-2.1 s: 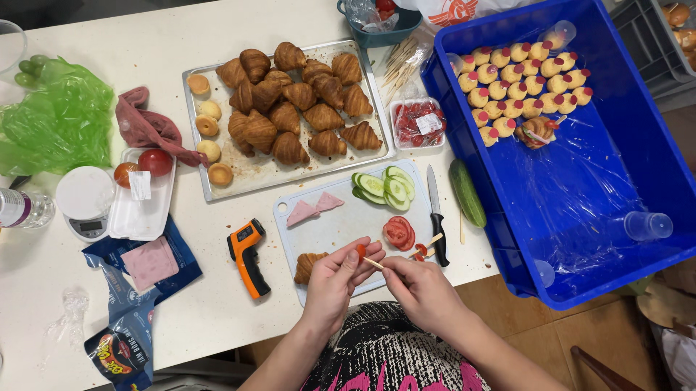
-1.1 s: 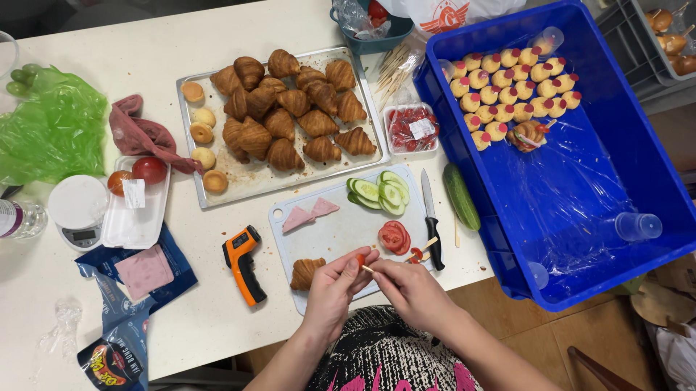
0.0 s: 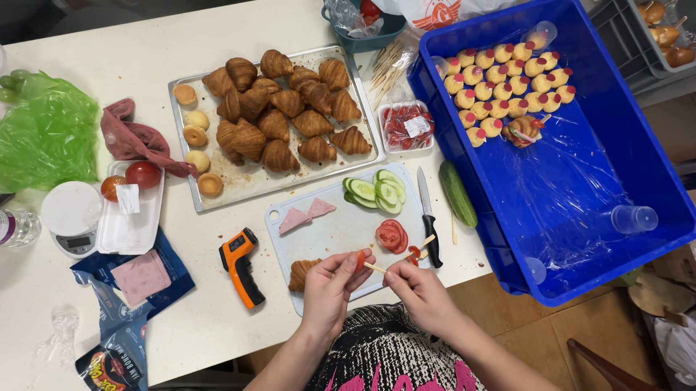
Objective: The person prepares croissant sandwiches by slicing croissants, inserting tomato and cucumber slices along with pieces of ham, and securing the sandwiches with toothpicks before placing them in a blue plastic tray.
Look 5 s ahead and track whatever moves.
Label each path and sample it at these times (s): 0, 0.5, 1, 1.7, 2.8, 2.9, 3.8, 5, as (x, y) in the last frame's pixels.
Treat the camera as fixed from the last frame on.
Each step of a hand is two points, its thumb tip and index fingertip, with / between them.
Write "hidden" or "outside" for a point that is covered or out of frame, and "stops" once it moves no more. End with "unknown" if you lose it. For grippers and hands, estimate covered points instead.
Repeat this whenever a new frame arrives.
mini croissant: (301, 274) (301, 274) (301, 274) (301, 274) (313, 259) (327, 260) (345, 272) (296, 261)
cherry tomato half: (361, 260) (372, 266) (375, 266) (411, 270) (413, 236) stops
wooden toothpick: (374, 267) (370, 268) (369, 266) (405, 272) (409, 229) stops
left hand: (350, 257)/(361, 253) (363, 263)/(373, 268) (366, 262)/(377, 268) (360, 262)/(364, 255) (322, 275)/(307, 252) (330, 278)/(321, 249) (334, 285)/(345, 255) (322, 269)/(295, 253)
right hand: (387, 277)/(385, 283) (382, 277)/(378, 280) (387, 277)/(377, 284) (425, 275)/(420, 275) (394, 261)/(391, 253) (382, 267)/(375, 257) (363, 272)/(354, 260) (389, 250)/(395, 236)

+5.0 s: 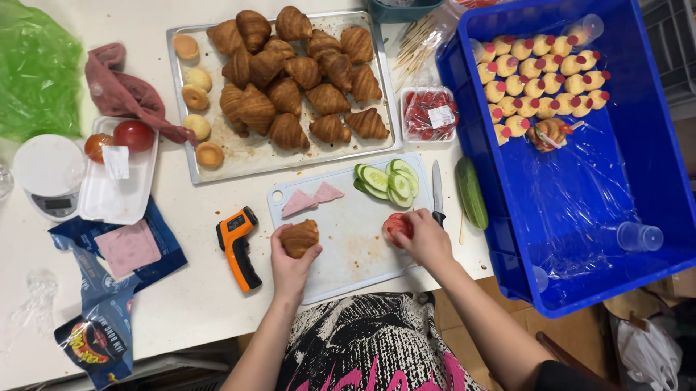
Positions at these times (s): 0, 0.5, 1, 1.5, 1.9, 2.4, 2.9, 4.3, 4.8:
tomato slice: (396, 228) (402, 228) (377, 235) (375, 233) (377, 234) (379, 246) (377, 244) (346, 240) (336, 233)
left hand: (324, 246)/(295, 224) (330, 254)/(287, 225) (375, 252)/(382, 248) (373, 248)/(376, 240) (363, 246)/(365, 230) (360, 248)/(370, 240) (365, 250)/(369, 238) (344, 230)/(354, 223) (329, 220)/(345, 215)
right hand: (394, 232)/(401, 218) (401, 237)/(406, 231) (391, 242)/(384, 229) (388, 243)/(387, 226) (396, 240)/(390, 228) (399, 242)/(390, 234) (396, 244)/(390, 238) (409, 221)/(410, 214) (401, 193)/(411, 175)

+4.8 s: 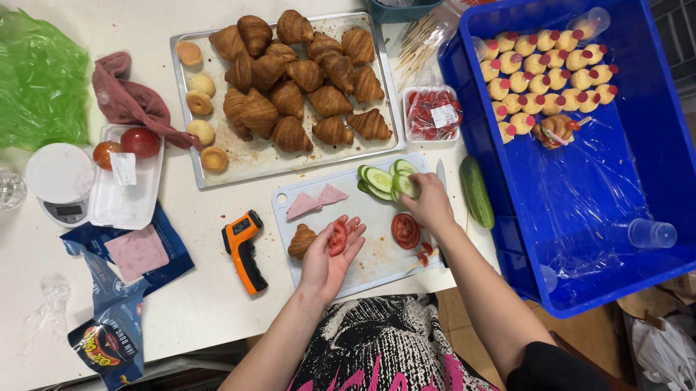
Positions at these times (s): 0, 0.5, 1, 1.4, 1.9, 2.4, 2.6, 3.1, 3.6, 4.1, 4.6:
mini croissant: (301, 241) (301, 241) (301, 241) (301, 241) (308, 247) (323, 245) (331, 247) (332, 247) (335, 248) (336, 244) (333, 234)
tomato slice: (337, 238) (337, 230) hidden hidden hidden hidden hidden hidden hidden hidden (347, 226)
cucumber slice: (406, 186) (395, 197) (348, 239) (347, 242) (359, 248) (354, 247) (356, 251) (359, 248) (355, 246) (354, 243) (352, 237)
left hand: (330, 225)/(346, 219) (325, 221)/(344, 214) (348, 228)/(358, 218) (347, 234)/(359, 223) (323, 256)/(309, 233) (336, 265)/(323, 232) (343, 269)/(330, 235) (343, 268)/(328, 236) (346, 268)/(331, 234) (346, 260)/(324, 227) (347, 250)/(321, 219)
right hand: (402, 195)/(411, 177) (405, 205)/(398, 199) (361, 249)/(359, 239) (360, 246)/(353, 239) (368, 247)/(361, 241) (363, 249)/(355, 242) (364, 251)/(353, 245) (366, 248)/(358, 244) (361, 250)/(362, 241) (359, 248)/(360, 237) (354, 243)/(357, 227)

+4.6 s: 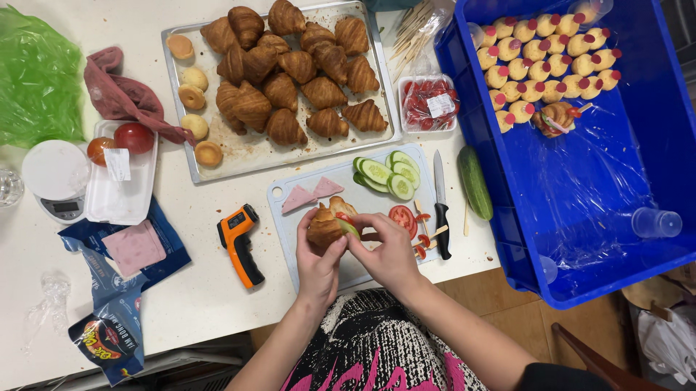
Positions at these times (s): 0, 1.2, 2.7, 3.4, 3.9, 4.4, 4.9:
mini croissant: (327, 225) (329, 225) (266, 239) (302, 229) (309, 227) (314, 226) (325, 218)
tomato slice: (344, 217) hidden (294, 228) hidden hidden (338, 219) hidden
cucumber slice: (348, 228) (348, 216) (286, 234) hidden hidden hidden hidden
triangular ham piece: (327, 188) (327, 188) (327, 190) (326, 221) (328, 217) (331, 222) (345, 211)
left hand: (343, 241)/(317, 210) (345, 236)/(322, 209) (284, 252)/(259, 225) (320, 247)/(298, 214) (329, 246)/(304, 212) (312, 237)/(307, 206) (312, 218)/(310, 196)
right hand: (350, 234)/(353, 218) (351, 229)/(355, 204) (335, 191)/(329, 184) (335, 231)/(333, 223) (336, 231)/(341, 225) (350, 232)/(345, 220) (353, 227)/(342, 206)

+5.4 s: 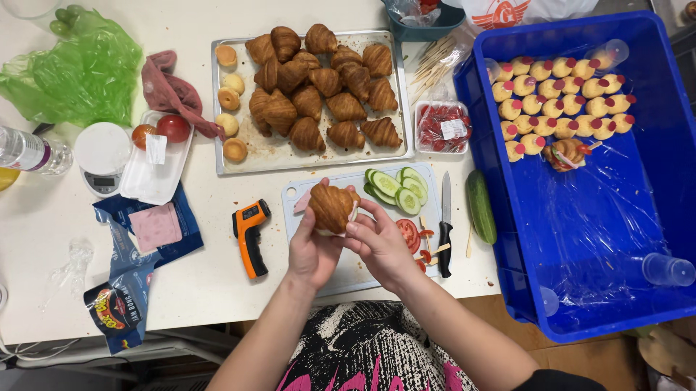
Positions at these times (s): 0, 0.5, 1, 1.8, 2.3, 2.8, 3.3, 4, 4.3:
mini croissant: (332, 207) (332, 213) (335, 219) (369, 237) (379, 245) (380, 244) (379, 249) (381, 257) (380, 261)
toothpick with cherry tomato: (430, 254) (430, 254) (425, 253) (424, 227) (392, 226) (392, 222) (391, 225) (389, 235) (389, 239)
triangular ham piece: (351, 214) (342, 226) (334, 235) (364, 259) (371, 266) (372, 264) (373, 268) (377, 274) (375, 278)
left hand: (306, 208)/(326, 181) (315, 204)/(325, 189) (320, 204)/(334, 203) (357, 220)/(366, 212) (365, 223)/(386, 221) (365, 221)/(388, 223) (365, 226)/(388, 229) (365, 233)/(388, 237) (365, 237)/(387, 242)
right hand: (354, 224)/(353, 201) (355, 234)/(362, 212) (433, 259)/(432, 247) (442, 227)/(435, 215) (400, 217)/(396, 207) (397, 211)/(394, 203) (392, 214)/(391, 207) (390, 222)/(386, 217) (389, 228)/(387, 224)

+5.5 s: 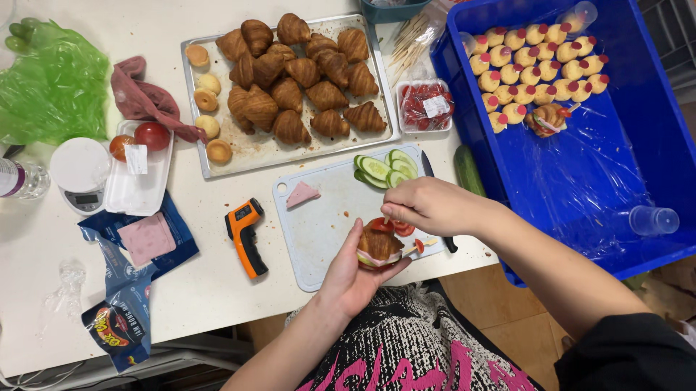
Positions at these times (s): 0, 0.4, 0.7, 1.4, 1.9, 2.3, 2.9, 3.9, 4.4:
mini croissant: (380, 244) (381, 246) (381, 248) (380, 245) (381, 245) (381, 242) (365, 228) (396, 213) (416, 214)
toothpick with cherry tomato: (382, 225) (382, 227) (382, 231) (382, 227) (382, 228) (382, 224) (370, 208) (409, 205) (417, 203)
triangular ham piece: (377, 261) (378, 261) (379, 264) (378, 261) (379, 261) (379, 258) (369, 247) (398, 233) hidden
left hand: (357, 222)/(386, 224) (359, 224)/(388, 226) (360, 226)/(385, 229) (362, 223)/(389, 224) (362, 222)/(390, 224) (360, 217)/(391, 220) (339, 208)/(370, 201) (385, 215)/(380, 191) (389, 202)/(405, 196)
right hand: (384, 211)/(399, 212) (381, 220)/(397, 223) (381, 227)/(399, 228) (386, 226)/(397, 225) (385, 228)/(396, 226) (382, 225)/(398, 220) (387, 218)/(370, 201) (425, 198)/(402, 201) (432, 215)/(421, 194)

